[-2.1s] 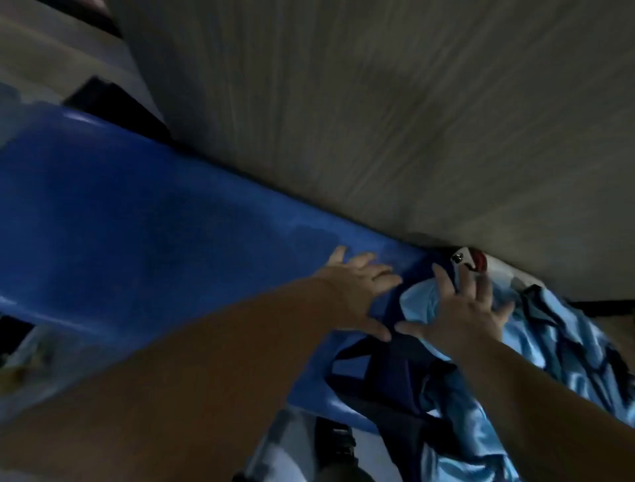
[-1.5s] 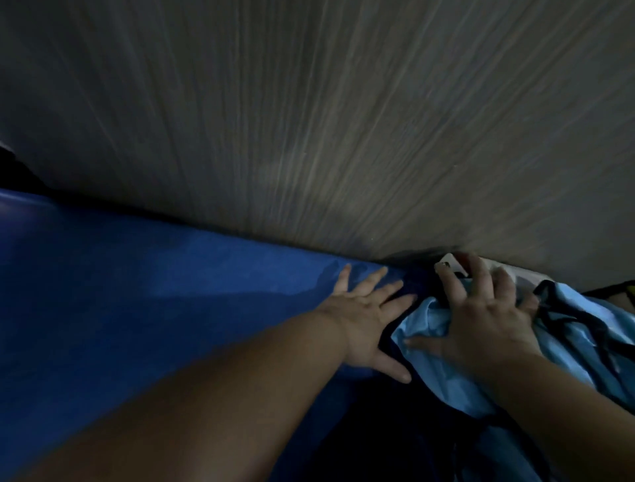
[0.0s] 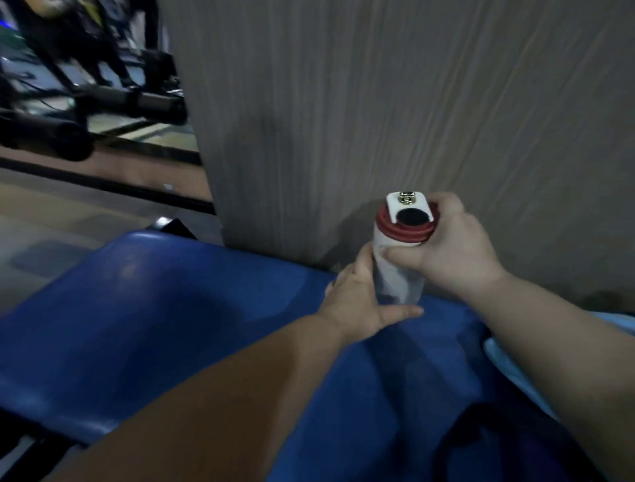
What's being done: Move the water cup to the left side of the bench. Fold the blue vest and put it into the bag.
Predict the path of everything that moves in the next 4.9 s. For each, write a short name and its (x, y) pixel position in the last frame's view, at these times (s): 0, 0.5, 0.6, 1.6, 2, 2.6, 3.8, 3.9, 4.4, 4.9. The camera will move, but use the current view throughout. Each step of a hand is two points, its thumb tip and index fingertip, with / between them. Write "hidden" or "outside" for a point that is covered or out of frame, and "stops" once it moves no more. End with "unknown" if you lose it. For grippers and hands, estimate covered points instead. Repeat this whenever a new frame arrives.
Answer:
white cup with red lid: (401, 248) (191, 230) (169, 232) (132, 233) stops
bundle of light blue vests: (556, 368) (556, 368) (556, 368) (556, 368) (556, 368) (556, 368) outside outside outside outside
left hand: (424, 312)/(384, 245) (227, 260)/(190, 229) (206, 259)/(168, 230) (147, 248)/(115, 229) (180, 263)/(161, 274) (484, 347)/(443, 314) (624, 295)/(519, 289) (618, 288)/(526, 281) (574, 361)/(546, 288) outside/(633, 322)
right hand: (381, 248)/(416, 202) (161, 231)/(203, 196) (133, 233)/(178, 197) (143, 245)/(149, 224) (191, 267)/(209, 242) (487, 349)/(519, 305) outside (631, 370)/(634, 299) outside outside

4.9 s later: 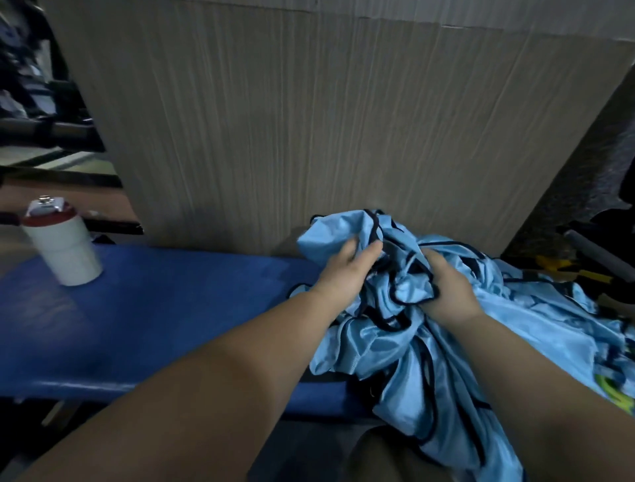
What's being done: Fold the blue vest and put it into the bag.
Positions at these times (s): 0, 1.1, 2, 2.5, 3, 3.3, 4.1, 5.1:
white cup with red lid: (62, 241) (62, 241) (62, 241) (62, 241) (62, 241) (62, 241) (62, 241) (49, 209)
bundle of light blue vests: (407, 318) (252, 314) (152, 306) (143, 287) (110, 314) (100, 308) (74, 313) (82, 293)
left hand: (384, 242)/(378, 233) (232, 250)/(222, 248) (144, 236)/(130, 225) (143, 243)/(134, 236) (131, 259)/(115, 234) (130, 355)/(85, 278) (38, 315)/(19, 265) (60, 215)/(30, 183)
right hand: (409, 303)/(414, 251) (236, 279)/(260, 235) (148, 289)/(182, 255) (129, 288)/(164, 270) (138, 248)/(143, 222) (109, 273)/(107, 245) (120, 333)/(125, 259) (106, 305)/(106, 242)

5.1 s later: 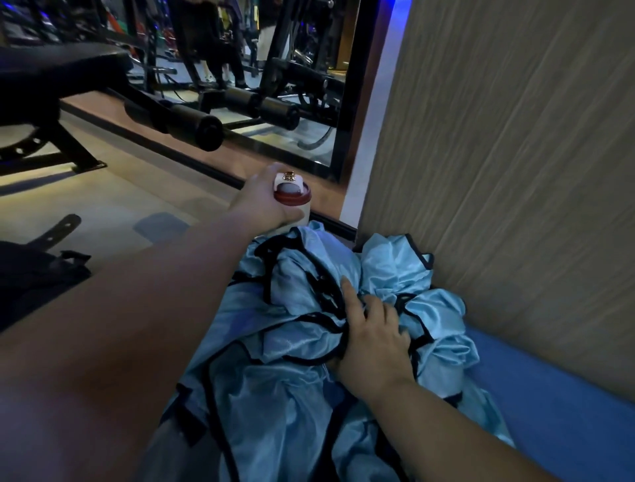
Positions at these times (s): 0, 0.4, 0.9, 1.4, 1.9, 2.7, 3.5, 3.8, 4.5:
bundle of light blue vests: (317, 338) (303, 336) outside stops
left hand: (303, 214)/(284, 167) (307, 209)/(289, 165) (319, 227)/(281, 196) (506, 474)/(461, 371) (448, 449)/(473, 412) outside outside outside outside
right hand: (322, 348)/(351, 271) (324, 338)/(350, 264) (319, 353)/(353, 279) (476, 438)/(461, 375) outside outside outside outside outside

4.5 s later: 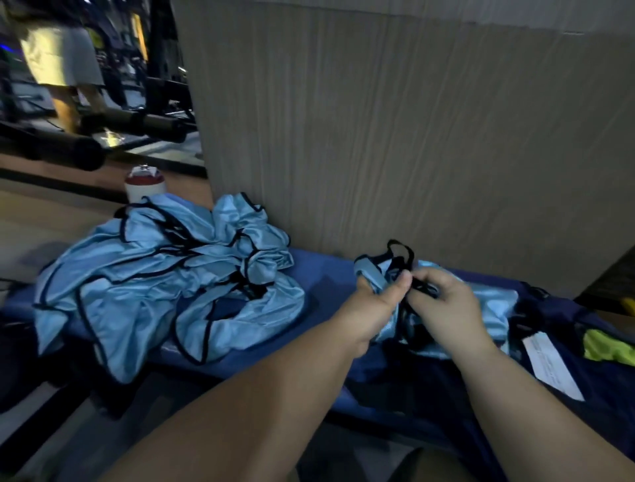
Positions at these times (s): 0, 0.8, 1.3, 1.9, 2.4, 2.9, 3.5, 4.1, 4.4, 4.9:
light blue vest with black trim: (437, 303) (195, 206) (177, 235) (174, 234) (166, 239) stops
yellow-green and gray cloth: (608, 347) (608, 347) (608, 347) (608, 347) (608, 347) outside outside outside outside (400, 266)
left hand: (419, 262)/(378, 270) (191, 190)/(158, 160) (197, 249)/(190, 212) (220, 249)/(195, 212) (362, 291)/(348, 259) (524, 373)/(508, 328) (514, 396)/(497, 358) (500, 383)/(485, 344) (503, 361)/(475, 324) (408, 240)/(413, 248)
right hand: (405, 289)/(400, 281) (227, 257)/(224, 209) (197, 290)/(190, 239) (232, 296)/(231, 253) (386, 294)/(387, 264) (623, 350)/(631, 329) outside outside outside (419, 228)/(428, 224)

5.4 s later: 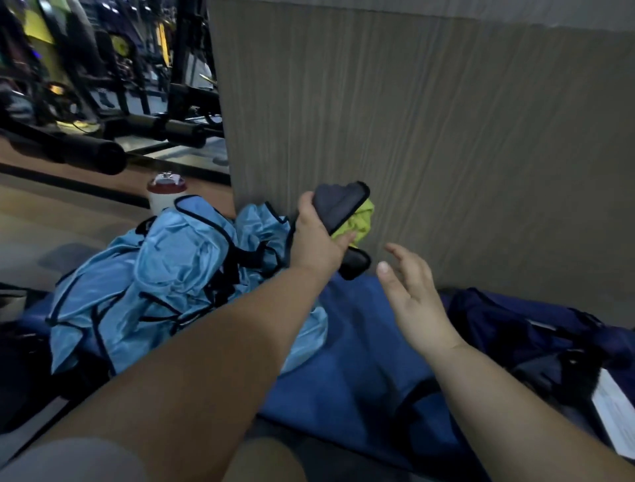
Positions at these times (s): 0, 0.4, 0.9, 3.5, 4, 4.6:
yellow-green and gray cloth: (347, 219) (323, 253) (316, 255) stops
navy duffel bag: (546, 368) (546, 368) (546, 368) outside outside outside
left hand: (356, 232)/(315, 195) (299, 246)/(311, 232) (474, 337)/(463, 304) (591, 413)/(577, 369) (594, 423)/(569, 377) (579, 417)/(558, 368)
right hand: (383, 266)/(383, 241) (386, 306)/(389, 288) (529, 332)/(531, 311) outside outside outside

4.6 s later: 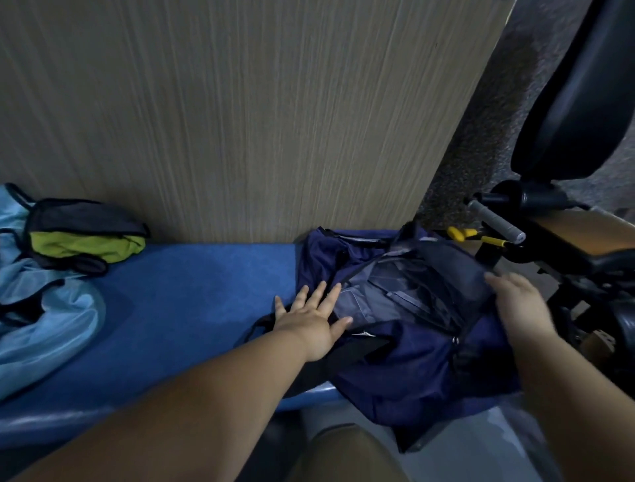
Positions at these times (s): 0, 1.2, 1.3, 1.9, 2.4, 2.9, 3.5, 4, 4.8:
light blue vest with black trim: outside outside outside outside outside outside outside outside (113, 269)
navy duffel bag: (412, 323) (391, 319) stops
left hand: (348, 315)/(337, 282) (346, 317)/(335, 281) (346, 315)/(335, 280) (336, 310)/(329, 274) (361, 324)/(355, 293) (302, 309)/(302, 273) (5, 333)/outside outside (22, 251)/(19, 226)
right hand: (485, 275)/(482, 286) (396, 283)/(410, 260) (394, 282)/(405, 262) (382, 275)/(407, 260) (379, 282)/(404, 264) (377, 241)/(406, 224) (85, 293)/(112, 261) outside/(26, 293) (86, 247)/(83, 232)

